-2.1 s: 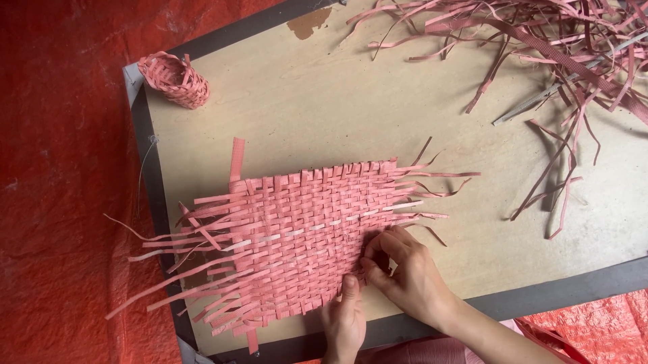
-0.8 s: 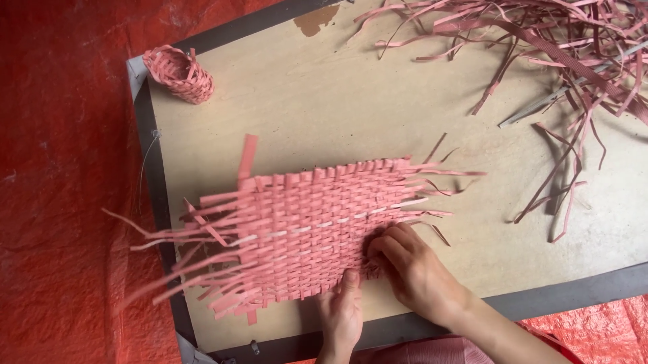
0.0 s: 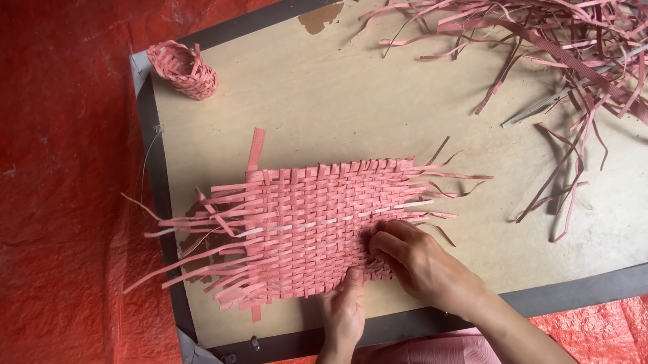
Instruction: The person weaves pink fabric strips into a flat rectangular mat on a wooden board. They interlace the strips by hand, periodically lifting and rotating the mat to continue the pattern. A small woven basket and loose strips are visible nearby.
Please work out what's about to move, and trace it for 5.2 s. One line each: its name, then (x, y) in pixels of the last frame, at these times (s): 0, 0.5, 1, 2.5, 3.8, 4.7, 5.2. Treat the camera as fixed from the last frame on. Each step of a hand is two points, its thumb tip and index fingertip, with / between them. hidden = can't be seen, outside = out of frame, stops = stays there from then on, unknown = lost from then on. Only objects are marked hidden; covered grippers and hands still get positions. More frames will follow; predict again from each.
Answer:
pink woven mat: (322, 226) (309, 231) (318, 233) (319, 212) (317, 218) (314, 213) (302, 218)
left hand: (356, 273)/(351, 303) (353, 272)/(346, 306) (358, 271)/(358, 258) (342, 268)/(336, 249) (338, 270)/(337, 256) (339, 269)/(329, 245) (334, 273)/(331, 251)
right hand: (377, 248)/(377, 257) (370, 252)/(365, 246) (374, 247)/(374, 254) (322, 273)/(309, 264) (369, 256)/(374, 251) (345, 264)/(351, 270) (344, 262)/(352, 269)

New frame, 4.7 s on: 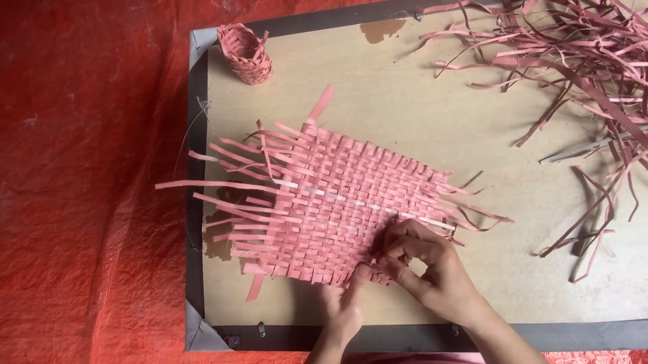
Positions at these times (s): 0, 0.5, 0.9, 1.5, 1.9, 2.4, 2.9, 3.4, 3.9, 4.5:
pink woven mat: (352, 209) (340, 211) (334, 221) (341, 218) (336, 220) (331, 228) (334, 233) (325, 224) stops
left hand: (367, 268)/(357, 243) (363, 270)/(361, 250) (336, 281)/(342, 259) (345, 261)/(326, 241) (348, 260)/(324, 242) (348, 275)/(314, 251) (350, 278)/(318, 254) (343, 266)/(311, 247) (348, 263)/(310, 244) (348, 267)/(313, 247)
right hand: (381, 262)/(385, 269) (376, 260)/(384, 269) (371, 257)/(378, 265) (367, 258)/(376, 260) (366, 258)/(372, 258) (373, 255)/(375, 260) (372, 252)/(373, 259) (366, 263)/(365, 257) (370, 256)/(368, 259) (366, 251)/(370, 261)

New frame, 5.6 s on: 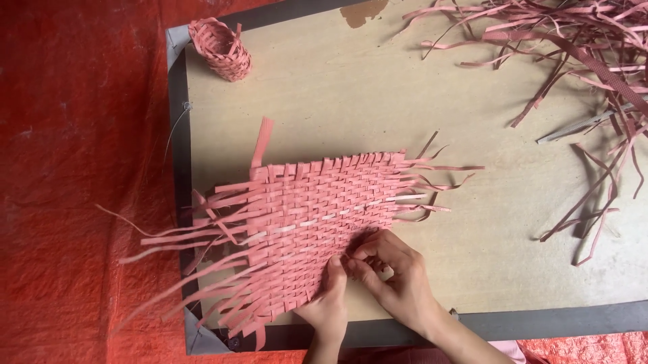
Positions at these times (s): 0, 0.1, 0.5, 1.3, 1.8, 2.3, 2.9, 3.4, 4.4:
pink woven mat: (316, 224) (315, 226) (321, 229) (327, 230) (326, 227) (323, 226) (321, 222) (325, 224) (327, 217)
left hand: (332, 260)/(282, 254) (330, 257)/(286, 253) (336, 257)/(287, 264) (337, 263)/(302, 266) (339, 261)/(301, 259) (343, 264)/(296, 252) (338, 263)/(307, 247) (336, 264)/(301, 244) (337, 262)/(309, 243)
right hand: (353, 262)/(355, 261) (351, 260)/(357, 266) (352, 257)/(363, 268) (358, 257)/(358, 252) (361, 256)/(358, 255) (367, 253)/(368, 260) (366, 249)/(364, 247) (369, 249)/(375, 250) (371, 243)/(375, 247)

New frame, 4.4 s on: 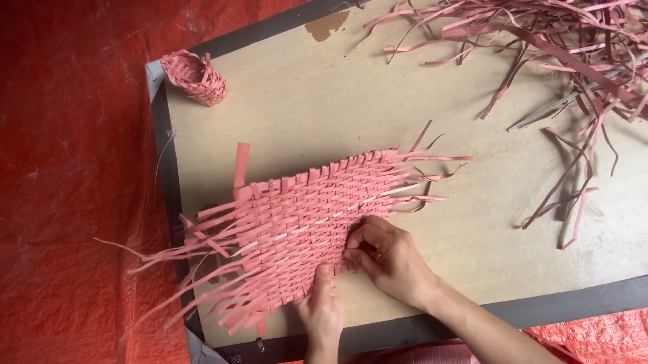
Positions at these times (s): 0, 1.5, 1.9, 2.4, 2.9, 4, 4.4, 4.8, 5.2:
pink woven mat: (309, 227) (313, 224) (311, 222) (315, 222) (323, 222) (326, 224) (327, 223) (322, 231) (318, 228)
left hand: (326, 270)/(298, 254) (329, 269)/(324, 260) (331, 267)/(294, 248) (330, 264)/(309, 247) (330, 266)/(306, 248) (335, 277)/(309, 256) (327, 274)/(330, 286) (333, 281)/(308, 261) (330, 277)/(319, 258)
right hand: (349, 249)/(352, 253) (355, 251)/(355, 254) (349, 247)/(359, 243) (331, 261)/(327, 249) (311, 262)/(314, 262) (342, 268)/(348, 271) (343, 258)/(352, 261) (339, 258)/(350, 266) (335, 269)/(337, 270)

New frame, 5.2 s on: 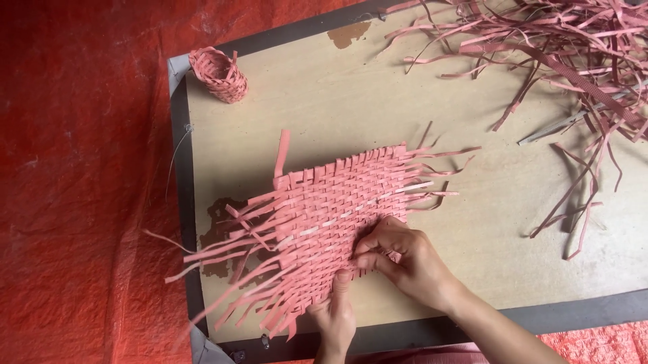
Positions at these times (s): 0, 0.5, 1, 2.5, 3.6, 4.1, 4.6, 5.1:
pink woven mat: (336, 222) (335, 221) (336, 221) (357, 218) (372, 219) (367, 224) (371, 227) (368, 222)
left hand: (344, 272)/(333, 254) (345, 274)/(348, 273) (341, 272)/(316, 251) (331, 267)/(327, 249) (362, 324)/(375, 344) unknown
right hand: (354, 261)/(356, 262) (366, 250)/(364, 257) (362, 249)/(359, 253) (347, 261)/(327, 254) (407, 278)/(398, 248) (352, 293)/(347, 245) (435, 244)/(431, 232) (452, 239)/(445, 226)

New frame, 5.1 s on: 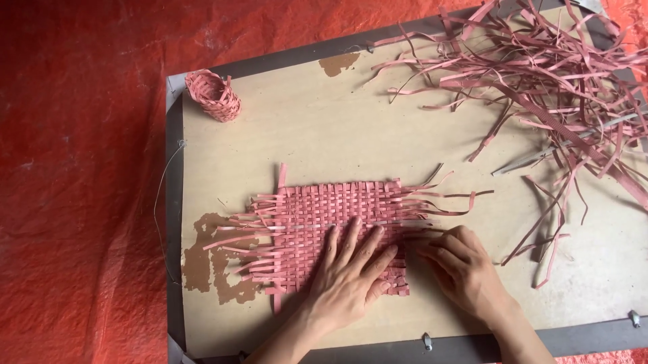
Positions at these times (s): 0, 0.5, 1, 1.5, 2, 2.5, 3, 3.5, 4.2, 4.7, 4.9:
pink woven mat: (342, 239) (341, 237) (340, 233) (339, 229) (337, 230) (334, 233) (331, 234) (323, 259) (330, 283) (325, 281) (323, 282)
left hand: (389, 283)/(394, 245) (388, 284)/(392, 252) (388, 280)/(383, 234) (389, 278)/(389, 242) (386, 276)/(370, 237) (386, 279)/(365, 237) (386, 282)/(364, 236) (339, 345)/(362, 334) (357, 327)/(349, 303) (344, 326)/(354, 320) (343, 328)/(347, 321)
right hand: (423, 258)/(416, 246) (426, 269)/(415, 262) (432, 250)/(420, 246) (432, 245)/(418, 247) (400, 244)/(403, 245) (390, 245)/(400, 248) (391, 251)/(393, 250) (388, 273)/(388, 280) (390, 315)/(393, 319) (388, 318)/(390, 318) (387, 319)/(390, 320)

